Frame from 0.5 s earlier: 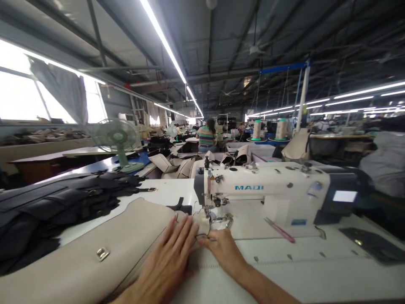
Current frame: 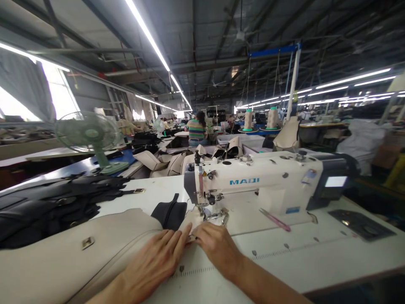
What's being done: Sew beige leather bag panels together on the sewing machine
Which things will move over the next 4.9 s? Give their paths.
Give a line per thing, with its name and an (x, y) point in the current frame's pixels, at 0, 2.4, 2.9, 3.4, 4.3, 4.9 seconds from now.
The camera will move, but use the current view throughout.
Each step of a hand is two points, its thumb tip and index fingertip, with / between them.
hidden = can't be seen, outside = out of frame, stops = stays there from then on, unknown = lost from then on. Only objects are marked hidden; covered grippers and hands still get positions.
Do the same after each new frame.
beige leather bag body: (104, 258) (135, 236) (139, 223) (141, 214) (138, 214) (142, 202)
right hand: (194, 239)/(193, 238) (206, 230)/(200, 232) (204, 229)/(200, 228) (207, 224)/(202, 224) (204, 223)/(205, 228) (203, 227)/(201, 227)

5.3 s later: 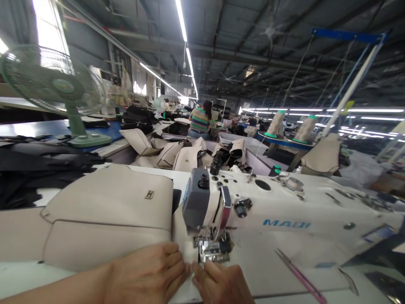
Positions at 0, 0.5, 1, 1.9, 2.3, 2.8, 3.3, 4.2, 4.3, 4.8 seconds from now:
beige leather bag body: (108, 220) (113, 218) (117, 216) (111, 216) (92, 215) (33, 242) outside (87, 265) (92, 266) (101, 263)
left hand: (183, 279)/(187, 275) (187, 268)/(189, 267) (188, 258)/(187, 262) (189, 253)/(186, 255) (178, 250)/(180, 248) unknown
right hand: (198, 273)/(194, 271) (199, 262)/(196, 268) (198, 260)/(197, 266) (201, 258)/(196, 261) (215, 249)/(210, 252) (210, 259)/(209, 269) (100, 275)/(75, 233) unknown

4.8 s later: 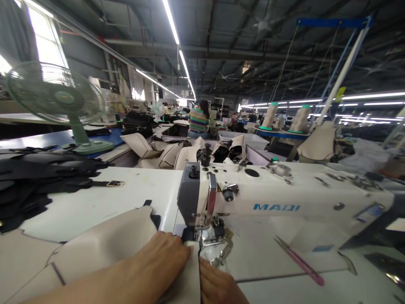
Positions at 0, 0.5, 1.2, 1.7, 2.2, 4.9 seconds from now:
beige leather bag body: (108, 252) (111, 247) (112, 241) outside outside (132, 242)
left hand: (170, 270)/(183, 266) (180, 256)/(185, 264) (180, 244)/(185, 251) (172, 293)/(180, 264) outside unknown
right hand: (195, 283)/(184, 274) (193, 282)/(182, 274) (197, 270)/(180, 274) outside outside (205, 259)/(212, 245)

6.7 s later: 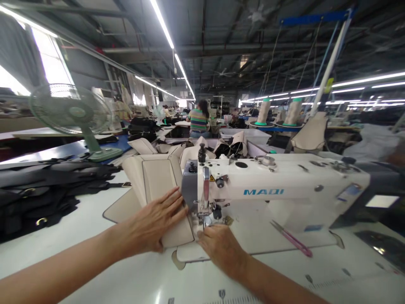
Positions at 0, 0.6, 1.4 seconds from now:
beige leather bag body: (155, 190) (146, 203) (150, 202)
left hand: (166, 255)/(191, 208) (172, 245)/(185, 241) (181, 239)/(194, 227)
right hand: (197, 240)/(201, 245) (205, 242)/(197, 239) (199, 249)/(200, 232)

